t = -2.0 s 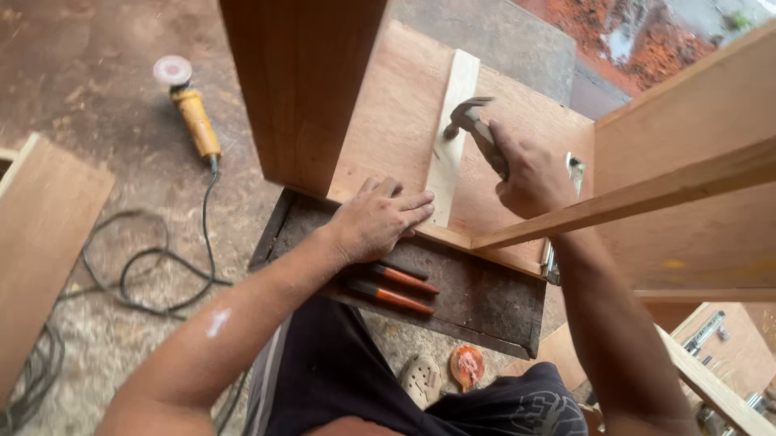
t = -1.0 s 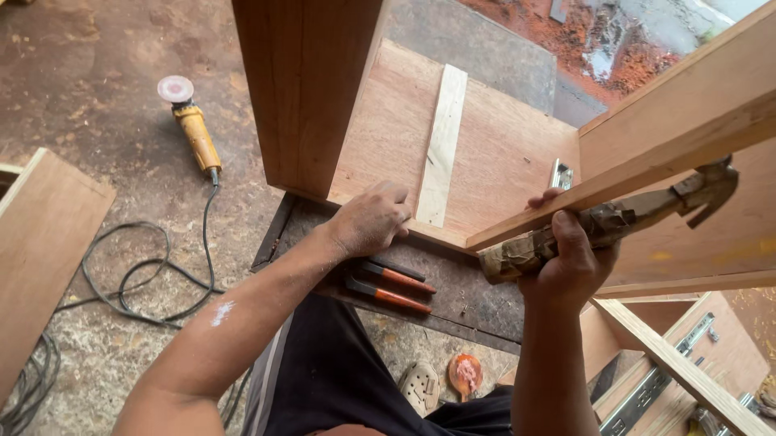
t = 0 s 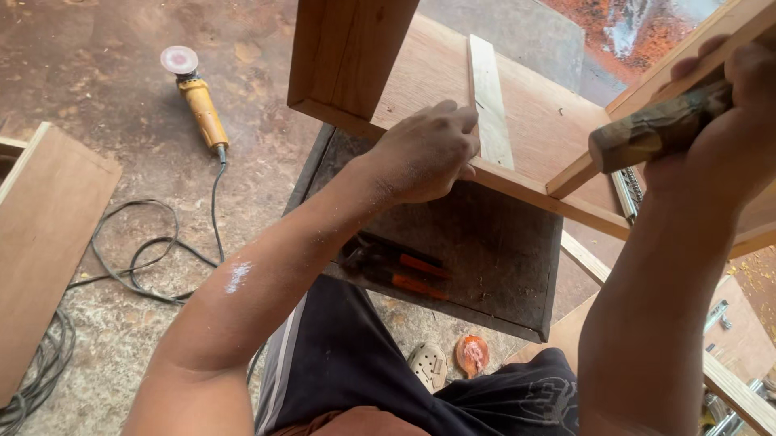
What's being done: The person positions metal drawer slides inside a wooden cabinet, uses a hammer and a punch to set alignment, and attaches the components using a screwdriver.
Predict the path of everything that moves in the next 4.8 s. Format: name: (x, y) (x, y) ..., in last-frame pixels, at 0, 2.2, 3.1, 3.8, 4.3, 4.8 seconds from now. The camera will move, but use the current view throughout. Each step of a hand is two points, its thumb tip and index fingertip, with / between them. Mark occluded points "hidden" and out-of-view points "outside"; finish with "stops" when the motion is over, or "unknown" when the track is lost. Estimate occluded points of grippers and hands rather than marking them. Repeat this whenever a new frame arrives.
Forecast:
claw hammer: (691, 119) (628, 170) (657, 229) hidden hidden hidden
plywood cabinet frame: (533, 115) (504, 139) (530, 138) (518, 130) stops
left hand: (470, 175)/(452, 155) (405, 166)/(413, 159) (410, 181)/(412, 169) (593, 126)/(595, 114) (579, 114)/(584, 107) (571, 91)/(569, 90)
right hand: (739, 68)/(724, 57) (661, 173)/(687, 154) (597, 229)/(619, 213) unknown

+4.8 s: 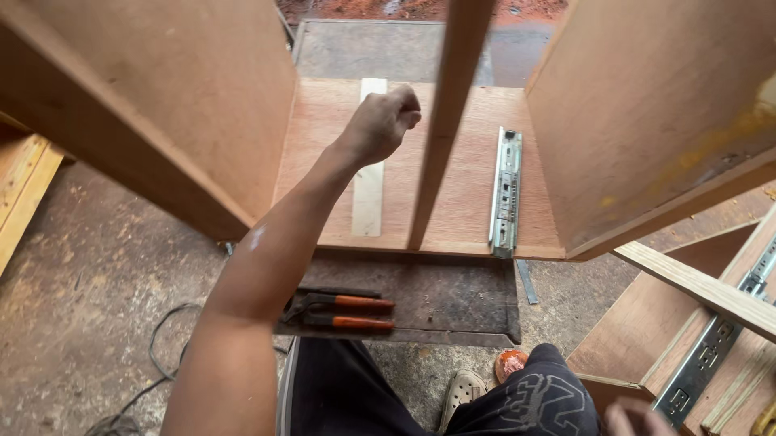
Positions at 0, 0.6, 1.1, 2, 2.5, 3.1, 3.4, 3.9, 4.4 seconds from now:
metal drawer slide: (506, 193) (488, 182) (383, 150) (366, 166) (365, 158) (356, 163) (359, 164) (365, 172) (341, 216)
left hand: (412, 114)/(413, 113) (288, 202)/(286, 199) (369, 175)/(361, 174) (361, 213)/(359, 191) (352, 194)/(348, 189) (355, 200)/(347, 192) (357, 198)/(347, 188) (370, 193)/(346, 159) (372, 187)/(363, 167)

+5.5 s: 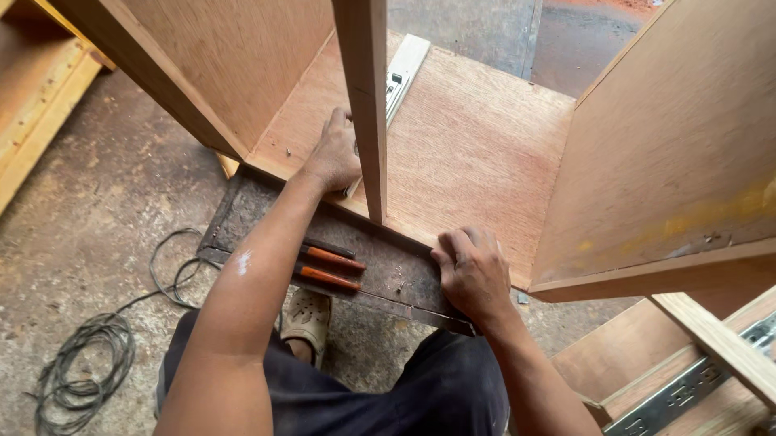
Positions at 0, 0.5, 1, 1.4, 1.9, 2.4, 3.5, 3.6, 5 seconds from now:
metal drawer slide: (388, 103) (361, 146) (356, 123) (351, 129) (352, 123) (355, 122) (348, 133) stops
left hand: (373, 159)/(376, 139) (372, 163)/(350, 119) (349, 153)/(351, 132) (345, 150)/(349, 135) (336, 155)/(341, 135) (341, 167)/(343, 129) (333, 202)/(330, 160) (332, 208)/(332, 167) (332, 205)/(326, 193)
right hand: (435, 258)/(443, 247) (430, 254)/(436, 242) (392, 273)/(389, 264) (416, 189)/(413, 185) (356, 147)/(358, 141) (353, 135)/(367, 132) (358, 128)/(359, 126) (359, 126)/(362, 124) (380, 96)/(383, 97)

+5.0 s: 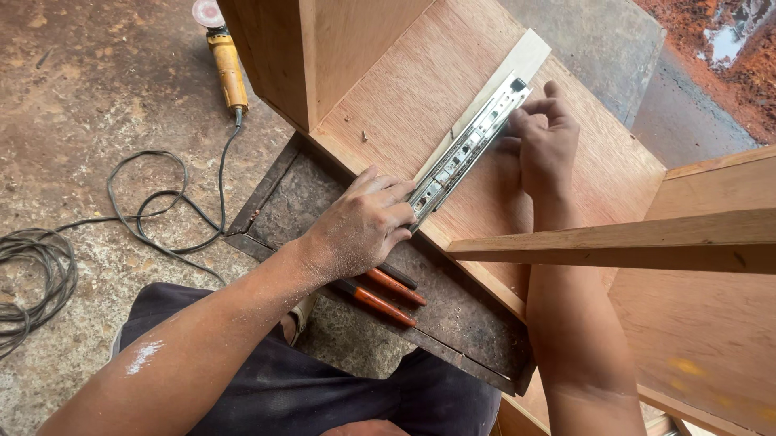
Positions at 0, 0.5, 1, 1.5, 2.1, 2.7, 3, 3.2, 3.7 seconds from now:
metal drawer slide: (468, 150) (462, 146) (462, 146) (462, 144) (464, 144) (463, 142) (463, 143) (467, 138) (468, 134)
left hand: (408, 239)/(408, 222) (406, 235)/(407, 215) (407, 224)/(407, 212) (410, 224)/(406, 214) (407, 228)/(406, 214) (408, 230)/(406, 214) (408, 226)/(407, 212) stops
right hand: (512, 111)/(515, 114) (509, 108)/(513, 110) (509, 106)/(513, 105) (507, 101)/(514, 99) (511, 104)/(518, 100) (509, 101)/(514, 98) (484, 121)/(480, 116) (439, 190)/(433, 185) (424, 200)/(422, 194)

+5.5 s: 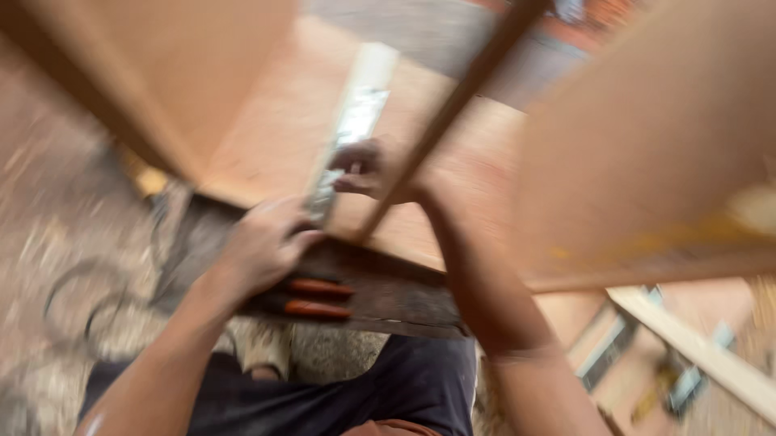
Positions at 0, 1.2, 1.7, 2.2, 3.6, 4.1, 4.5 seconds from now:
metal drawer slide: (346, 151) hidden hidden (323, 211) (221, 175) (221, 175) (243, 172)
screwdriver with black and red handle: hidden outside outside outside (208, 212) (218, 208) hidden
right hand: (343, 187)/(342, 176) outside outside outside (253, 202)/(255, 188) (260, 197)/(265, 188) (231, 196)/(238, 169)

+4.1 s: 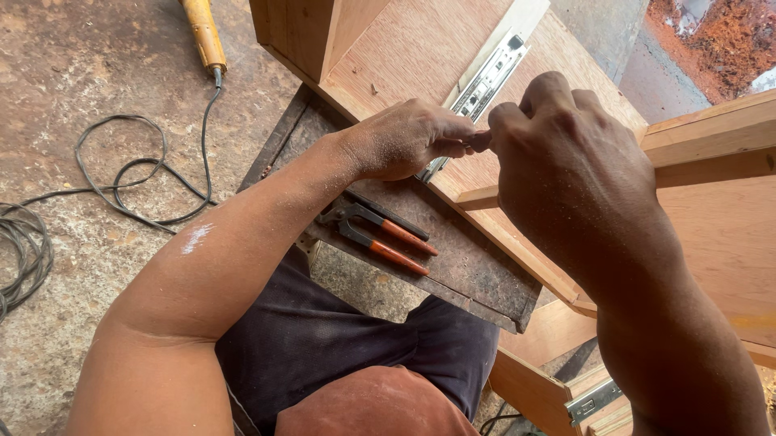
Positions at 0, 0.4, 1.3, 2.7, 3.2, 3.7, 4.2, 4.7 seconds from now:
metal drawer slide: (475, 103) (483, 107) (496, 124) (502, 122) (507, 116) (506, 117) (494, 120) (489, 120)
left hand: (464, 152)/(483, 143) (445, 172)/(464, 148) (432, 202)/(454, 152) (430, 204)/(447, 155) (430, 203)/(453, 156) (429, 202)/(446, 151) (424, 201)/(444, 154) (419, 201)/(445, 153)
right hand: (516, 141)/(513, 131) (481, 130)/(489, 102) (512, 121)/(499, 88) (501, 112)/(504, 84) (505, 119)/(496, 72) (497, 134)/(486, 103) (479, 108)/(450, 44) (476, 112)/(477, 61)

